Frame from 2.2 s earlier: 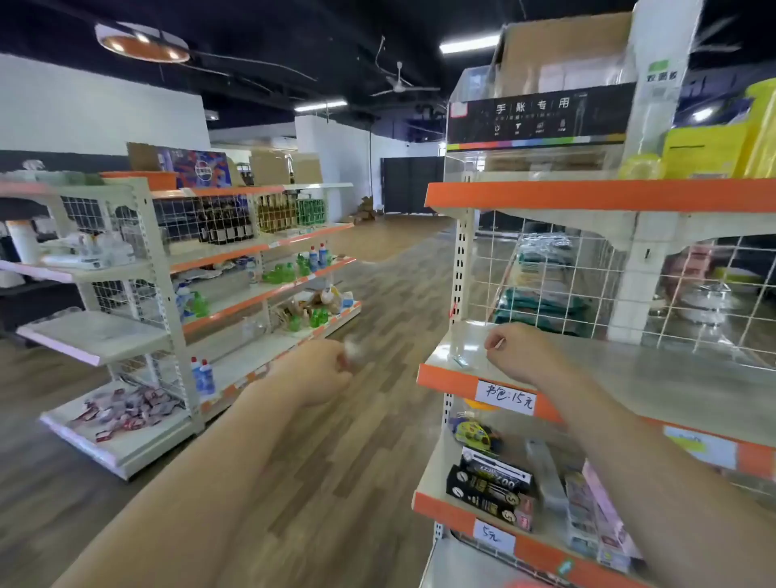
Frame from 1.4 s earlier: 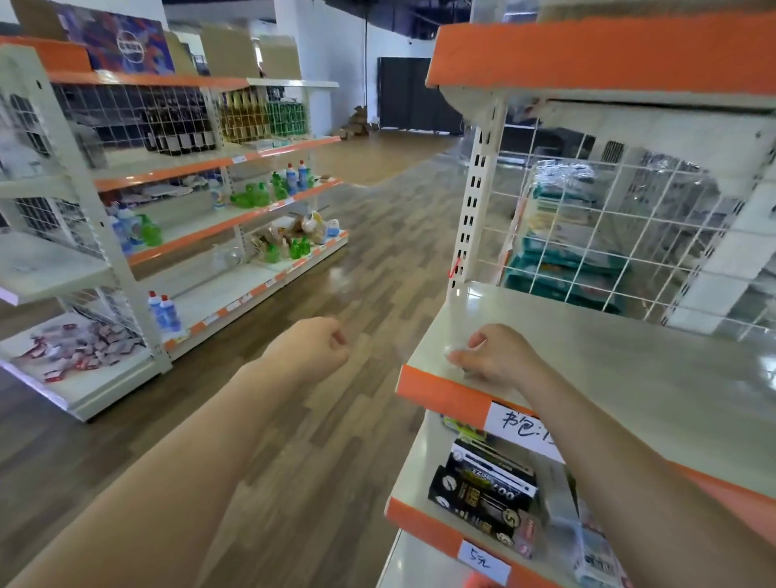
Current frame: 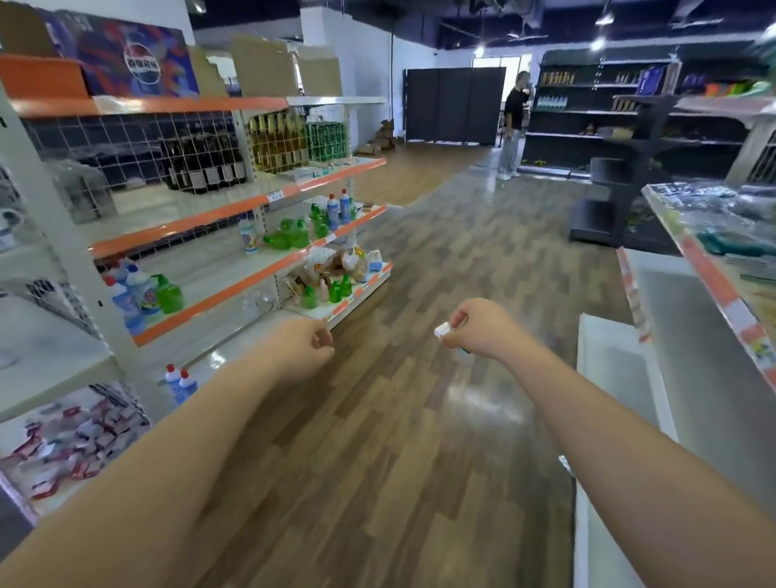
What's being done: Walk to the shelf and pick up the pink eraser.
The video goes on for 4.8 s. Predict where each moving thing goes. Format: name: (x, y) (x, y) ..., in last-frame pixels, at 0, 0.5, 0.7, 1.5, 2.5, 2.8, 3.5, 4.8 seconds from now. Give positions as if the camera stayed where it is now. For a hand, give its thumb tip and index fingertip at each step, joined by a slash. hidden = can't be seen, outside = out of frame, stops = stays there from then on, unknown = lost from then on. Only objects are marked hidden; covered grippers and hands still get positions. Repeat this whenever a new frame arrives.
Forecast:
small white and teal eraser: (444, 330) (386, 260) (369, 235) (374, 184) (367, 162) (370, 162) (363, 155) (346, 160)
left hand: (333, 344)/(332, 341) (315, 266)/(314, 267) (309, 238)/(308, 239) (333, 185)/(333, 188) (341, 166)/(341, 168) (346, 166)/(346, 169) (343, 158)/(341, 159) (338, 164)/(334, 164)
right hand: (443, 339)/(451, 333) (384, 263)/(389, 257) (368, 235)/(372, 232) (373, 184)/(374, 182) (367, 162)/(367, 161) (370, 161)/(371, 160) (365, 153)/(363, 154) (346, 157)/(343, 157)

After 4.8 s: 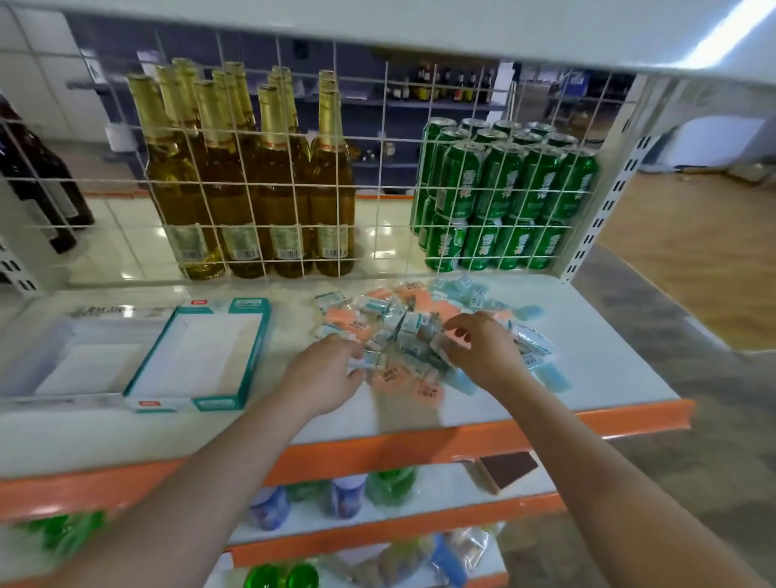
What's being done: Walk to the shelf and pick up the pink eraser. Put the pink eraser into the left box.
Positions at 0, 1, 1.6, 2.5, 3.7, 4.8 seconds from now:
small white and teal eraser: (446, 338) (410, 327) hidden hidden hidden hidden
pink eraser: (427, 392) (427, 392) (429, 392) (403, 366) (374, 379) (357, 378)
left hand: (363, 364)/(363, 345) (321, 366)/(325, 364) (366, 401)/(362, 385) (358, 369)/(362, 347) (362, 382)/(364, 372) (346, 372)/(351, 361)
right hand: (445, 337)/(444, 321) (420, 353)/(410, 345) (436, 392)/(433, 381) (415, 354)/(411, 361) (383, 365)/(377, 351) (374, 386)/(367, 368)

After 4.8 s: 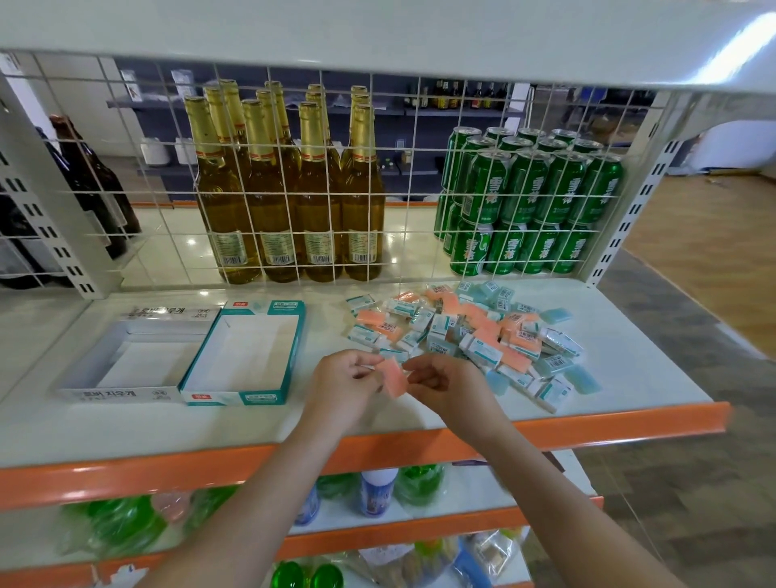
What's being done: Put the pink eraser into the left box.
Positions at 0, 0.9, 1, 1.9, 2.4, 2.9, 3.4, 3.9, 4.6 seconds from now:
pink eraser: (392, 376) (394, 376) (395, 374) (362, 349) (212, 322) (144, 332) (123, 342) (137, 347) (146, 352)
left hand: (382, 370)/(386, 359) (374, 373)/(378, 373) (375, 373)/(380, 373) (304, 336)/(310, 326) (138, 331)/(147, 313) (97, 343)/(114, 336) stops
right hand: (408, 383)/(402, 366) (409, 385)/(402, 355) (410, 386)/(402, 359) (373, 359)/(368, 344) (217, 326)/(223, 310) (150, 332)/(155, 338) (134, 341)/(132, 349) (147, 338)/(153, 341) (150, 351)/(157, 347)

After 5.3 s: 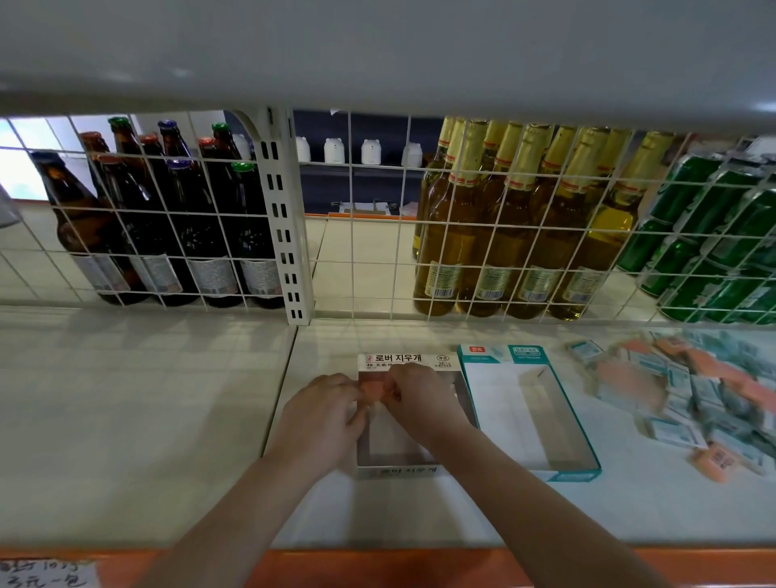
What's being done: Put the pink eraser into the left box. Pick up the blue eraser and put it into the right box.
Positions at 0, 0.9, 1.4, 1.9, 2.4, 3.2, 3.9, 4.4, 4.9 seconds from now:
pink eraser: (373, 390) (414, 398) stops
blue wrapped eraser: (675, 434) (675, 434) (675, 434) (639, 425) (614, 427) (618, 397) (607, 398) (598, 398) (594, 400)
left hand: (373, 394)/(378, 384) (418, 401)/(417, 394) (572, 413)/(566, 387) (637, 437)/(622, 403) (635, 435)/(620, 408) (627, 412)/(619, 371) (621, 396)/(614, 388) (606, 394)/(604, 381) (603, 403)/(604, 396)
right hand: (388, 381)/(384, 376) (496, 381)/(488, 374) (639, 400)/(618, 392) (699, 431)/(677, 421) (669, 430)/(647, 428) (678, 417)/(664, 403) (668, 408)/(658, 390) (656, 419)/(647, 391) (656, 415)/(651, 382)

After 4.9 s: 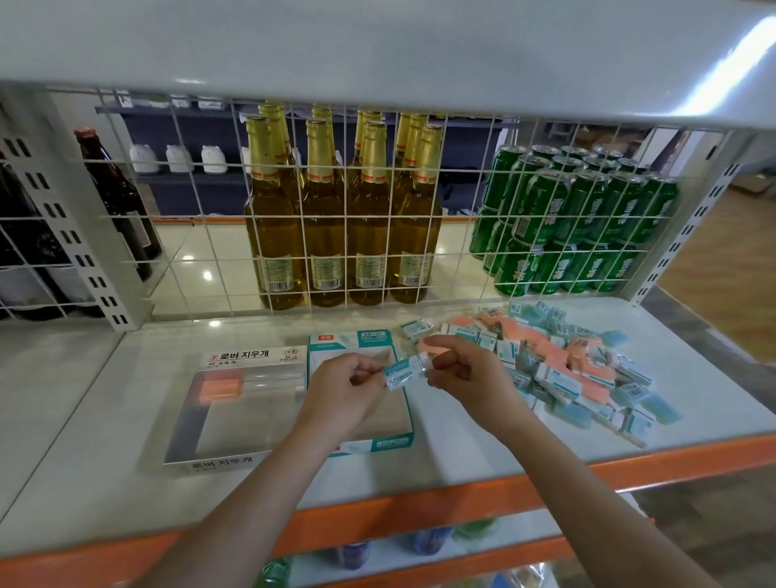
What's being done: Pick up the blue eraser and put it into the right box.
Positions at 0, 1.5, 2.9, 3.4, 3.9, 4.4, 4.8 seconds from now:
blue wrapped eraser: (404, 371) (387, 367) (393, 367) (348, 370) (333, 370) stops
left hand: (383, 371)/(385, 364) (368, 351)/(373, 355) (339, 363)/(341, 348) (312, 369)/(313, 356) (321, 368)/(313, 356) (317, 369)/(311, 361) (362, 365)/(365, 350)
right hand: (429, 375)/(422, 346) (396, 397)/(400, 366) (402, 372)/(400, 348) (357, 362)/(352, 345) (345, 358)/(345, 361) (350, 354)/(351, 351) (416, 349)/(412, 340)

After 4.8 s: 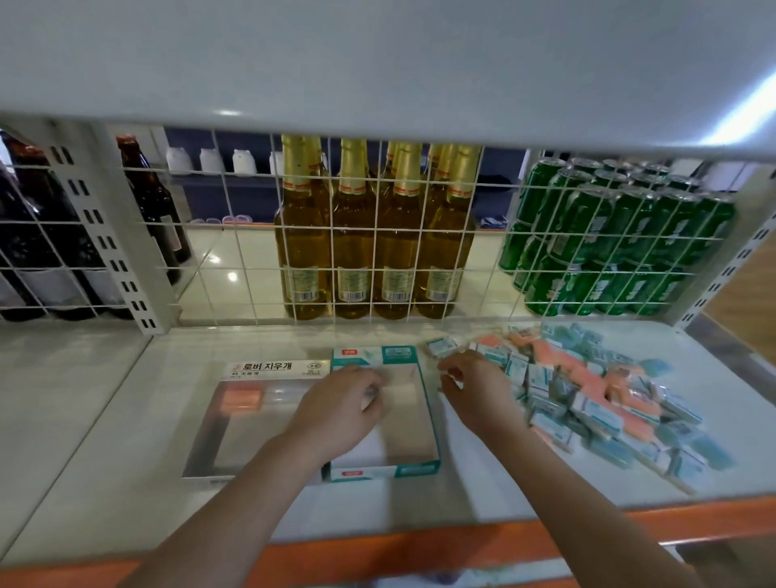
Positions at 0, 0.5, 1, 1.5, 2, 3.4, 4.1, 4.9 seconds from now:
blue wrapped eraser: (454, 389) (450, 391) (450, 392) (449, 383) (430, 387) (420, 401) (425, 386) (420, 385)
left hand: (387, 386)/(390, 369) (428, 402)/(432, 385) (432, 406)/(438, 388) (431, 392)/(430, 365) (406, 374)/(412, 370) (406, 379)/(406, 379) (398, 389)/(400, 390) (361, 375)/(364, 362)
right hand: (443, 371)/(439, 360) (466, 395)/(461, 390) (472, 390)/(464, 382) (471, 365)/(463, 369) (452, 385)/(449, 373) (437, 399)/(434, 388) (438, 395)/(438, 370) (436, 389)/(432, 370)

